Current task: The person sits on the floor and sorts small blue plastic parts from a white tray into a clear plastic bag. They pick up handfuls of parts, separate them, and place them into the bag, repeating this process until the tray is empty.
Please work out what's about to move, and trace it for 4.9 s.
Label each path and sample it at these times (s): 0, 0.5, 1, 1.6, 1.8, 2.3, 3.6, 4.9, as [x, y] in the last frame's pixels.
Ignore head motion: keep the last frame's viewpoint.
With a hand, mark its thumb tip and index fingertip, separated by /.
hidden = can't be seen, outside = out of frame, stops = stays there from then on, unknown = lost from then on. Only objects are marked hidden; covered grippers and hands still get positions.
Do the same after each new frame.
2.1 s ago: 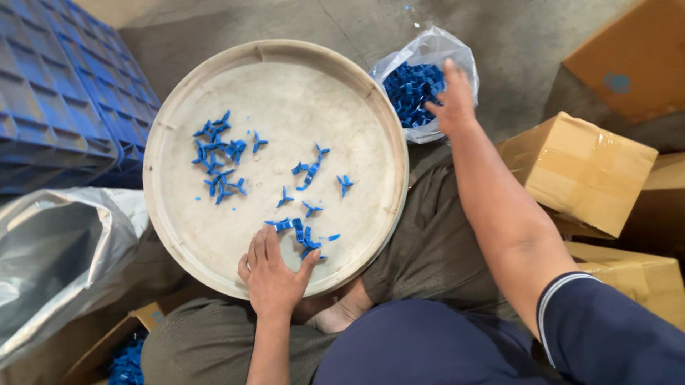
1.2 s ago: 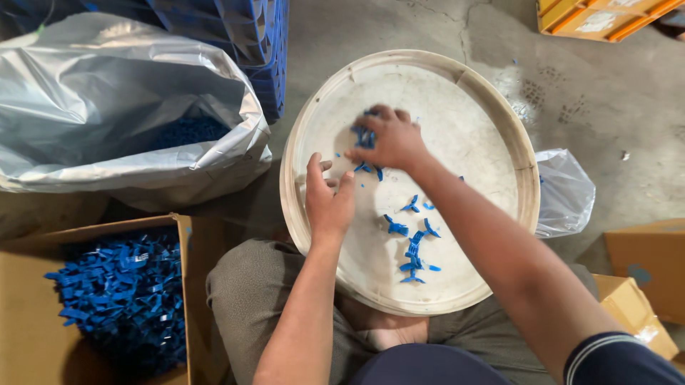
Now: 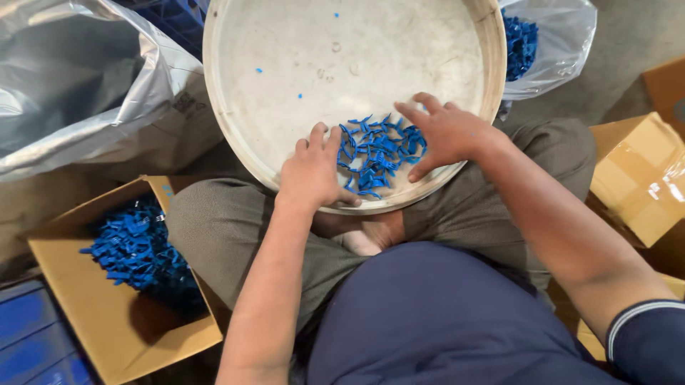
handful of blue plastic parts: [377, 153] [379, 134] [394, 123] [450, 81] [482, 49] [517, 31] hidden hidden
small bunch of blue plastic parts: hidden hidden hidden [373, 138] [373, 138] [373, 138] [354, 166] [399, 133]
left hand: [353, 202]/[336, 124] [368, 165]/[368, 106] [384, 139]/[383, 95] [361, 129]/[336, 74] [325, 139]/[290, 96] [333, 158]/[296, 110] [332, 173]/[335, 157] [367, 132]/[354, 120]
right hand: [413, 182]/[396, 103] [386, 149]/[374, 109] [400, 104]/[377, 107] [457, 55]/[432, 52] [493, 32]/[472, 20] [559, 8]/[529, 8] [360, 177]/[345, 154] [415, 86]/[376, 109]

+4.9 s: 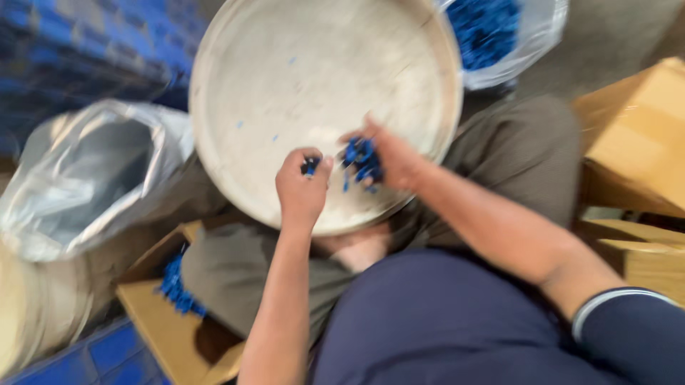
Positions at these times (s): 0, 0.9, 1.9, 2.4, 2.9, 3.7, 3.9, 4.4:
round white tray lid: [325, 102] [325, 102] [332, 147] [337, 121] [349, 102] [266, 109] [277, 109] [254, 97]
white plastic bucket: hidden hidden [246, 328] [246, 328] [262, 250] [324, 188] [322, 206] [345, 183]
left hand: [334, 165]/[322, 157] [220, 214]/[188, 204] [241, 193]/[231, 177] [219, 175]/[234, 163] [261, 205]/[241, 192] [250, 180]/[259, 184] [247, 185]/[257, 189] [270, 196]/[279, 204]
right hand: [370, 113]/[342, 141] [475, 3]/outside [456, 168]/[465, 117] [404, 166]/[402, 129] [444, 172]/[439, 136] [366, 117]/[333, 110] [361, 140]/[340, 129] [336, 153]/[314, 145]

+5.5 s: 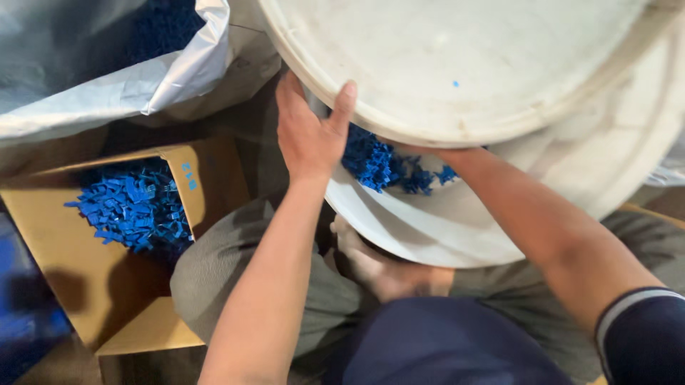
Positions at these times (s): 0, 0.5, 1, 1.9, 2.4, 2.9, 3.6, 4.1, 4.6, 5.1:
round white tray lid: [466, 37] [431, 42] [437, 56] [415, 61] outside outside [458, 38] [436, 86] [411, 80] [418, 76]
white plastic bucket: [482, 187] [448, 169] [458, 167] [489, 174] [526, 215] [507, 224] [470, 250] [491, 215] [471, 191] [484, 192]
handful of blue plastic parts: hidden hidden hidden [432, 224] [463, 226] [499, 197] [493, 37] [450, 88] stops
left hand: [355, 89]/[301, 64] [368, 92]/[310, 63] [354, 89]/[300, 65] [341, 108]/[293, 86] [355, 104]/[303, 81] [356, 96]/[307, 75] [347, 101]/[297, 82] [338, 101]/[290, 79] [335, 115]/[291, 96] [343, 114]/[298, 95]
right hand: [385, 145]/[390, 123] [348, 138]/[347, 113] [357, 154]/[349, 121] [417, 225]/[412, 205] [441, 226]/[431, 223] [565, 192]/[511, 173] [664, 52]/[622, 12] [512, 153]/[497, 142] [465, 117]/[462, 92] [406, 158]/[402, 125]

